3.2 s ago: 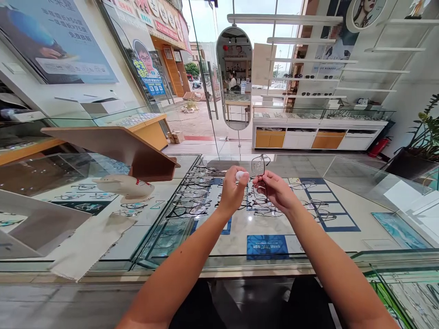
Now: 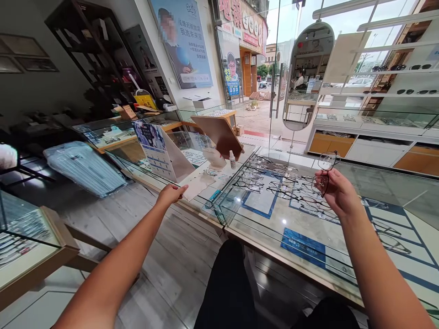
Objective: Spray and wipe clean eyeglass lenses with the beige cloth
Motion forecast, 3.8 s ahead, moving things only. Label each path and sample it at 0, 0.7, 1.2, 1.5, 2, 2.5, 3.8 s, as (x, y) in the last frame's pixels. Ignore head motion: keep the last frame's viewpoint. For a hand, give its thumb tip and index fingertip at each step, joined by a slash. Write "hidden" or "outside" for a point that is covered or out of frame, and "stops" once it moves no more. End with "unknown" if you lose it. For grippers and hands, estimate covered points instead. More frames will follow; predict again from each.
dark thin-framed eyeglasses: (326, 173) (326, 173) (325, 173) (323, 173) (325, 173) (340, 166) (329, 168)
beige cleaning cloth: (195, 184) (194, 184) (190, 191) (194, 187) (200, 180) (302, 165) (319, 183)
left hand: (189, 185)/(181, 190) (184, 184)/(184, 186) (182, 192)/(181, 192) unknown
right hand: (327, 172)/(324, 174) (328, 173)/(325, 174) (325, 173)/(325, 176) (325, 173)/(324, 176) (326, 172)/(325, 175) (346, 164)/(338, 169) (330, 166)/(325, 172)

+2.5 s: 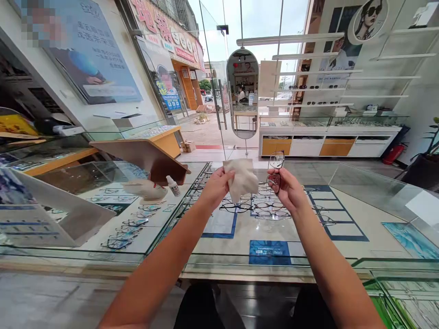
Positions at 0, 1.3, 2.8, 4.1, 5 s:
dark thin-framed eyeglasses: (276, 171) (268, 174) (261, 178) (264, 178) (253, 181)
beige cleaning cloth: (241, 179) (261, 196) (254, 196) (260, 197) (248, 186)
left hand: (236, 170)/(235, 167) (267, 186)/(256, 184) (261, 181)/(263, 184) (260, 180)/(266, 186) (247, 172)/(253, 183)
right hand: (279, 168)/(276, 173) (267, 173)/(267, 178) (261, 178)/(263, 184) (263, 177)/(263, 182) (255, 185)/(258, 192)

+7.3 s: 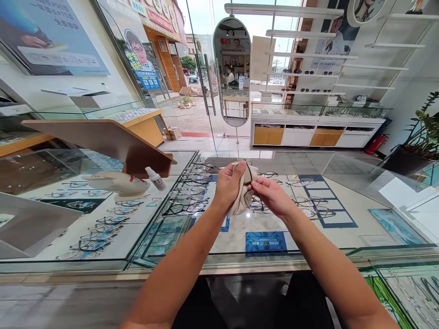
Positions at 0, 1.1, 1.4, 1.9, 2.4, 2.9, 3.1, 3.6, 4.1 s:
dark thin-framed eyeglasses: (249, 181) (254, 178) (261, 175) (254, 172) (249, 178) (251, 179) (268, 173) (270, 185) (274, 186)
beige cleaning cloth: (244, 188) (247, 185) (247, 178) (253, 179) (252, 173) (238, 179) (234, 181) (241, 185) (241, 186)
left hand: (247, 160)/(244, 174) (240, 157)/(248, 168) (234, 151)/(248, 157) (244, 159)/(256, 155) (224, 156)/(254, 154) (224, 151)/(240, 158) (235, 158)/(235, 175) (268, 194)/(255, 165) (266, 193)/(258, 166)
right hand: (251, 182)/(248, 188) (257, 177)/(255, 183) (264, 170)/(261, 175) (255, 179)/(255, 182) (248, 185)/(249, 188) (257, 180)/(256, 187) (274, 170)/(270, 178) (274, 181)/(276, 191) (278, 181)/(279, 192)

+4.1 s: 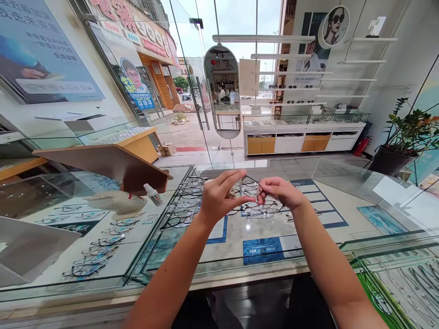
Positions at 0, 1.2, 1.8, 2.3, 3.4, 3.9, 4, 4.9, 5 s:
dark thin-framed eyeglasses: (259, 191) (241, 123) (235, 117) (239, 117) (240, 121) stops
beige cleaning cloth: (231, 194) (194, 143) (192, 138) (198, 139) (206, 141) stops
left hand: (253, 198)/(245, 175) (230, 134)/(204, 114) (224, 129)/(203, 111) (228, 126)/(207, 113) (235, 131)/(211, 118) stops
right hand: (262, 187)/(265, 196) (265, 137)/(278, 107) (259, 132)/(266, 103) (261, 131)/(267, 105) (263, 133)/(263, 112) (263, 134)/(260, 116) stops

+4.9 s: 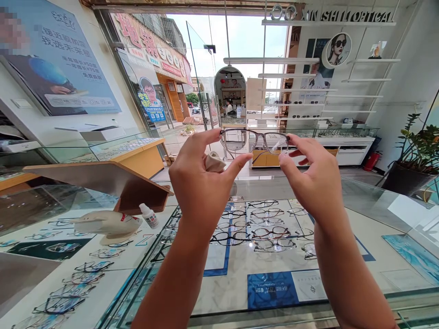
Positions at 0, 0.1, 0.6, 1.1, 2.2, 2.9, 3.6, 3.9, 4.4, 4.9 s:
left hand: (248, 152)/(222, 135) (248, 153)/(222, 135) (251, 152)/(229, 139) (253, 152)/(231, 139) (250, 152)/(225, 137) (248, 145)/(226, 129) (245, 148)/(211, 127) (248, 150)/(218, 127) (251, 150)/(220, 128) (252, 150)/(218, 134)
right hand: (282, 155)/(279, 137) (282, 155)/(280, 136) (289, 154)/(290, 125) (288, 155)/(293, 124) (283, 155)/(284, 137) (278, 154)/(286, 123) (288, 142)/(284, 123) (298, 137)/(289, 128) (299, 136)/(289, 131) (297, 133)/(292, 140)

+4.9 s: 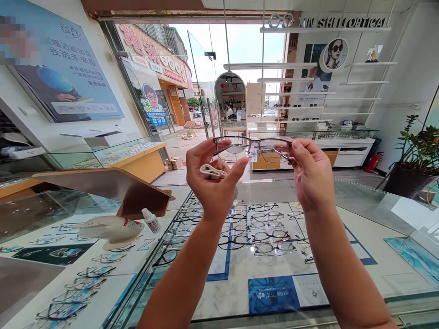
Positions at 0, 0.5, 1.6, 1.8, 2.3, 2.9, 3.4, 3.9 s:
dark thin-framed eyeglasses: (252, 149) (261, 147) (320, 221) (319, 226) (319, 228) (323, 238) stops
beige cleaning cloth: (212, 172) (252, 204) (213, 173) (212, 173) (212, 170) (210, 170) (212, 170) (214, 171)
left hand: (249, 158)/(217, 143) (249, 148)/(252, 156) (241, 167)/(230, 173) (239, 168)/(228, 173) (236, 166)/(227, 172) (234, 166)/(226, 173) (237, 166)/(228, 173) (243, 165)/(227, 172)
right hand: (292, 141)/(288, 147) (267, 164)/(265, 154) (312, 222)/(310, 224) (313, 227)/(312, 230) (315, 228)/(314, 233) (322, 247)/(323, 250) (319, 240)/(318, 244) (323, 242)/(320, 245)

